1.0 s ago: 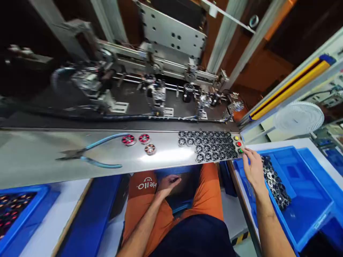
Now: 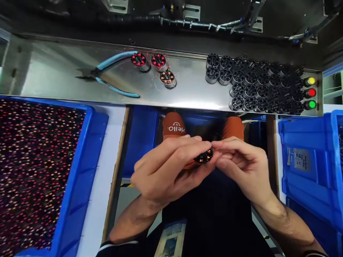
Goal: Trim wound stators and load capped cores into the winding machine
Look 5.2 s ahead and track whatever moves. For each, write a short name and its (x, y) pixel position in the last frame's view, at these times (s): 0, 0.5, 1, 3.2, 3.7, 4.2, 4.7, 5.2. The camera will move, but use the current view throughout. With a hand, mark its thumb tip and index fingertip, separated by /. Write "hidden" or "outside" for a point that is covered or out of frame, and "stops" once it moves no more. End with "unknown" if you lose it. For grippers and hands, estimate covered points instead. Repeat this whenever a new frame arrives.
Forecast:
copper-wound stator: (204, 156) (197, 156) (200, 156) (217, 174) (218, 171) (225, 178) (201, 95) (200, 93)
left hand: (215, 151)/(209, 148) (204, 151)/(202, 149) (183, 127)/(208, 163) (217, 173)/(224, 173) (217, 173)/(224, 165) (216, 172)/(223, 171) (206, 100)/(201, 89) (175, 87)/(156, 69)
right hand: (209, 157)/(209, 142) (201, 152)/(203, 152) (207, 166)/(202, 179) (243, 190)/(260, 183) (233, 181)/(257, 184) (234, 193)/(246, 184) (204, 185)/(197, 181) (199, 227)/(182, 201)

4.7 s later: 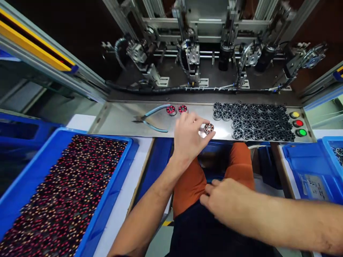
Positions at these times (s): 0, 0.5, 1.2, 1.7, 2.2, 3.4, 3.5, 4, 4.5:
copper-wound stator: (187, 120) (188, 119) (235, 169) (232, 156) (237, 156) (231, 173) (231, 174) (227, 175) (217, 183)
left hand: (213, 132)/(208, 125) (190, 123)/(179, 114) (231, 183)/(231, 178) (219, 168)/(212, 156) (207, 157)/(200, 158) (238, 176)/(239, 159) (239, 178)/(242, 161) (230, 175)/(234, 169) (223, 186)/(222, 177)
right hand: (214, 210)/(207, 205) (211, 253)/(195, 223) (235, 170)/(235, 159) (233, 162)/(238, 148) (234, 159)/(240, 147) (233, 173)/(236, 170) (233, 173)/(237, 169) (229, 173)/(228, 166) (223, 183)/(224, 182)

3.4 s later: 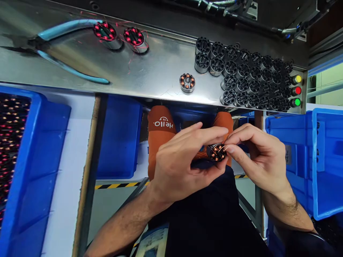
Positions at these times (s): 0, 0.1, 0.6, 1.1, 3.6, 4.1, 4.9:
copper-wound stator: (217, 152) (217, 154) (212, 155) (197, 166) (211, 168) (219, 172) (166, 116)
left hand: (225, 154)/(233, 134) (226, 157)/(238, 138) (216, 153)/(223, 148) (205, 167)/(205, 159) (210, 170)/(219, 163) (210, 169)/(222, 166) (177, 120)/(171, 106)
right hand: (220, 152)/(224, 147) (220, 152)/(226, 147) (214, 152)/(214, 142) (205, 165)/(206, 165) (226, 177)/(248, 183) (223, 178)/(247, 183) (225, 157)/(225, 161)

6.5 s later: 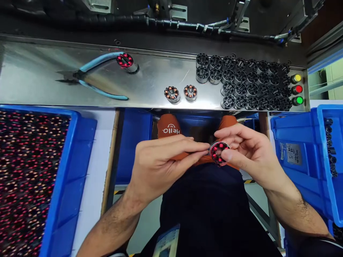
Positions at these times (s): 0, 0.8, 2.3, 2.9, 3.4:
red-wound stator: (219, 152) (220, 134) (215, 151) (210, 155) (211, 159)
left hand: (206, 152)/(213, 150) (216, 140)/(212, 141) (223, 151)/(224, 129) (217, 148)/(219, 148) (215, 153)/(217, 150)
right hand: (214, 160)/(216, 135) (214, 144)/(222, 131) (218, 152)/(222, 150) (223, 147)/(222, 141) (215, 153)/(216, 152)

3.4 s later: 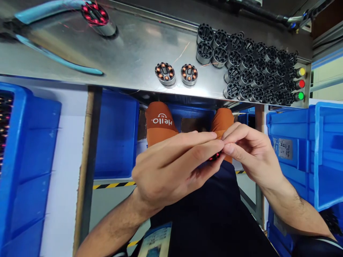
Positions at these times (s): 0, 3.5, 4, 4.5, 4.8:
red-wound stator: (215, 155) (214, 163) (211, 166) (187, 142) (170, 125)
left hand: (219, 149)/(224, 146) (215, 168)/(220, 172) (212, 165)/(222, 165) (211, 173)/(221, 169) (177, 128)/(170, 112)
right hand: (219, 149)/(222, 148) (253, 172)/(258, 170) (237, 179)/(256, 177) (228, 177)/(242, 184) (231, 161)/(239, 166)

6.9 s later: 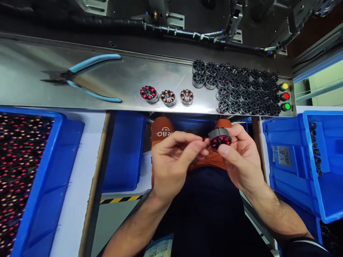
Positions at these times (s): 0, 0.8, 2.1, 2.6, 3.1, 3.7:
red-wound stator: (220, 139) (207, 153) (207, 159) (200, 166) (210, 179) (207, 175)
left hand: (203, 135)/(200, 137) (221, 155)/(215, 146) (212, 156)/(212, 151) (206, 170)/(208, 160) (217, 185)/(208, 169) (214, 174)/(222, 170)
right hand: (213, 148)/(225, 136) (219, 155)/(226, 157) (214, 156)/(214, 148) (204, 167)/(209, 166) (214, 170)/(221, 176) (218, 177)/(220, 182)

